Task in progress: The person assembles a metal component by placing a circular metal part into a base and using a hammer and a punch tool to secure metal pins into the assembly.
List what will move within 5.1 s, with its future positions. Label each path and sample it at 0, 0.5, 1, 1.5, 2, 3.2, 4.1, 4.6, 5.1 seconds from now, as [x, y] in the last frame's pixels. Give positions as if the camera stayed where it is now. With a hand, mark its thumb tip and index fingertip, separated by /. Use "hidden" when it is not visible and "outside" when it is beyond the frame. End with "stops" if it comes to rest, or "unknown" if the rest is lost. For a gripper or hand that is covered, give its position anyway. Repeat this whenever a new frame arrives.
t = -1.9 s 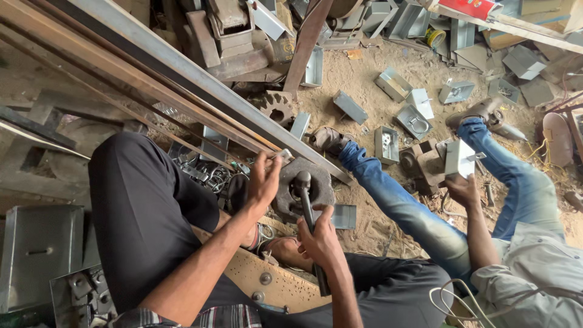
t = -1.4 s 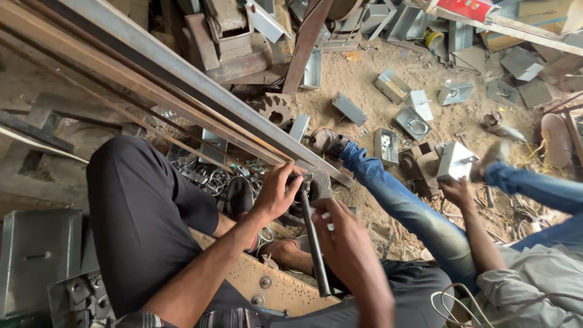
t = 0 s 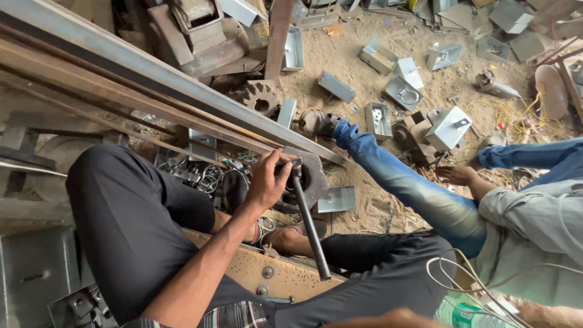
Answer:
small shiny metal latch plate: [292, 161] [302, 164] [302, 163] [296, 161] [337, 184] hidden hidden hidden hidden
left hand: [291, 162]/[291, 157] [302, 165]/[301, 160] [301, 166]/[298, 161] [293, 162]/[290, 160] [332, 193]/[327, 177] [308, 183]/[305, 150] [102, 326]/[99, 296] [105, 326]/[105, 288] [98, 322]/[107, 295]
right hand: [439, 177]/[436, 150] [422, 195]/[431, 172] [395, 215]/[404, 193] [307, 245]/[297, 211] [344, 190]/[343, 186] [311, 193]/[327, 165] [298, 202]/[306, 177] stops

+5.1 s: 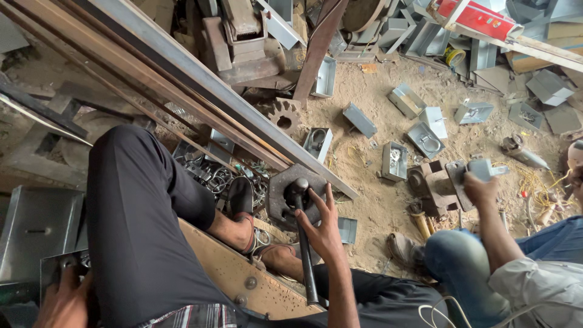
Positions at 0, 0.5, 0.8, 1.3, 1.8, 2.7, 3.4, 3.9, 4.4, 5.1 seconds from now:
left hand: [82, 296]/[97, 272] [82, 285]/[89, 254] [75, 276]/[70, 253] [78, 310]/[68, 284] [86, 289]/[96, 266] [97, 300]/[101, 271] [73, 309]/[72, 285] [80, 311]/[82, 299] [58, 307]/[64, 281] [218, 218]/[221, 203]
right hand: [296, 214]/[310, 190] [296, 214]/[310, 191] [297, 215]/[308, 191] [297, 213]/[308, 192] [297, 214]/[307, 194] [296, 215]/[305, 195] [296, 202]/[305, 182] [297, 203]/[306, 183] [295, 210]/[304, 190] [294, 226]/[321, 191]

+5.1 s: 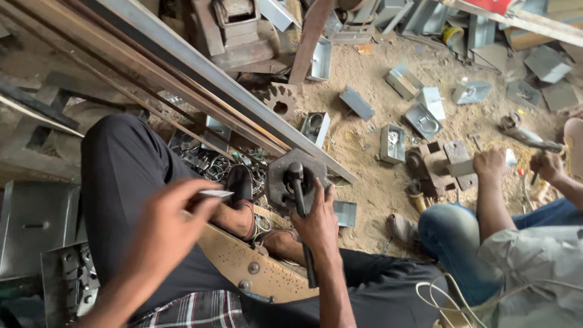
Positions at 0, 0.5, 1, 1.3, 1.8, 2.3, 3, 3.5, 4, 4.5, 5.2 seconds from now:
hammer with dark handle: [303, 220] [324, 211] [324, 211] [322, 208] [323, 213] [325, 224] [326, 221] [323, 221] [323, 221] [324, 216] [320, 210]
steel punch with round head: hidden hidden hidden hidden [262, 298] [260, 294] [257, 286] [254, 291] [255, 299] [277, 250] [276, 222]
small slotted metal latch plate: [215, 194] [289, 194] [293, 201] stops
left hand: [215, 206]/[217, 191] [292, 197]/[294, 192] [257, 273]/[257, 262] [247, 287]/[253, 282] [237, 294]/[243, 295] [228, 304]/[235, 300] [220, 313]/[232, 304] [224, 298]/[237, 285] [240, 293]/[248, 281] [268, 256]/[269, 247] [273, 227]/[274, 223]
right hand: [291, 215]/[319, 179] [309, 213]/[342, 175] [307, 213]/[333, 176] [306, 213]/[330, 176] [309, 218]/[332, 182] [310, 221]/[339, 185] [311, 220]/[344, 186] [311, 217]/[343, 186] [304, 219]/[340, 185] [308, 219]/[343, 184] [305, 215]/[333, 188]

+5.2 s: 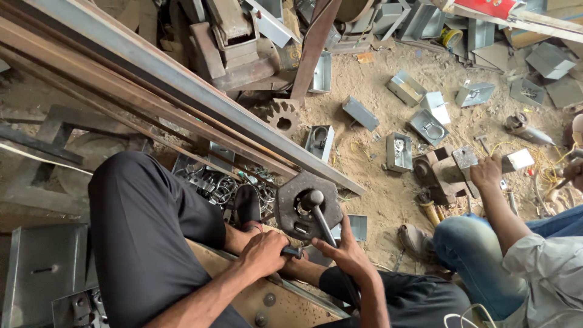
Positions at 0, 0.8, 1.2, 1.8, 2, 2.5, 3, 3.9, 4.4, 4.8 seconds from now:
steel punch with round head: [285, 251] [282, 253] [281, 253] [280, 245] [279, 243] [281, 243] [283, 252] [285, 231] [303, 233] [299, 229]
left hand: [283, 256]/[283, 251] [276, 260]/[277, 254] [272, 259]/[277, 254] [268, 254]/[271, 250] [269, 252]/[270, 246] [272, 252]/[271, 250] [270, 258]/[274, 252] [290, 258]/[282, 204] [295, 230]/[301, 226] [299, 228]/[306, 220]

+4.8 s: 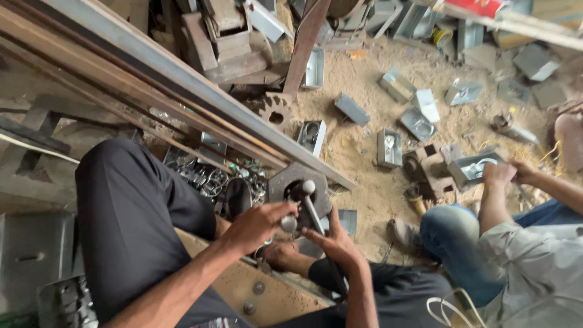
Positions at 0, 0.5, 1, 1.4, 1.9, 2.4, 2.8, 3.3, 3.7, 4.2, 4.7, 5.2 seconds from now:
steel punch with round head: [288, 223] [289, 201] [297, 210] [299, 212] [300, 225] [289, 207] [290, 200] [292, 204] [298, 211] [311, 207] [314, 208] [305, 211]
left hand: [288, 223]/[295, 215] [296, 214]/[295, 195] [301, 222]/[304, 198] [303, 222]/[306, 203] [297, 225]/[307, 214] [296, 214]/[299, 195] [290, 212]/[289, 188] [291, 216]/[291, 193] [294, 219]/[293, 204] [284, 216]/[284, 207] stops
right hand: [303, 232]/[325, 199] [307, 230]/[329, 198] [306, 230]/[331, 196] [307, 230]/[331, 196] [309, 229]/[335, 203] [308, 228]/[344, 189] [307, 226]/[319, 205] [307, 228]/[315, 207] [303, 221]/[314, 188] [328, 203]/[334, 187] [326, 204]/[331, 184] [316, 207]/[319, 186]

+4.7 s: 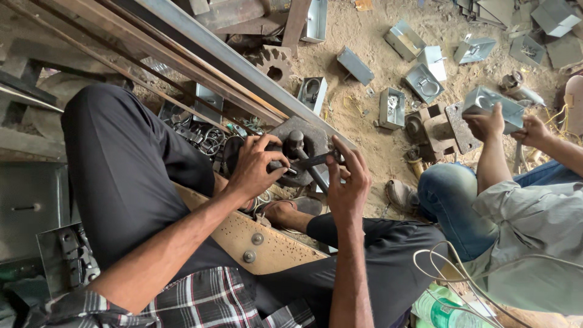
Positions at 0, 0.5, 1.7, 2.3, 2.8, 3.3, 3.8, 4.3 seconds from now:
hammer with dark handle: [318, 180] [318, 180] [312, 175] [340, 227] [366, 243] [382, 239] [313, 209] [321, 204]
steel punch with round head: [315, 161] [306, 164] [296, 181] [295, 178] [293, 176] stops
left hand: [285, 172]/[284, 167] [286, 172]/[284, 166] [293, 185]/[302, 168] [296, 188]/[302, 169] [295, 185]/[301, 166] [294, 181]/[296, 163] [297, 186]/[297, 172] [296, 185]/[299, 167]
right hand: [328, 157]/[334, 136] [317, 160]/[321, 137] [302, 184]/[315, 154] [341, 243]/[346, 229] [355, 255]/[363, 247] [361, 248]/[352, 240] [308, 229]/[323, 220] [321, 222]/[327, 216]

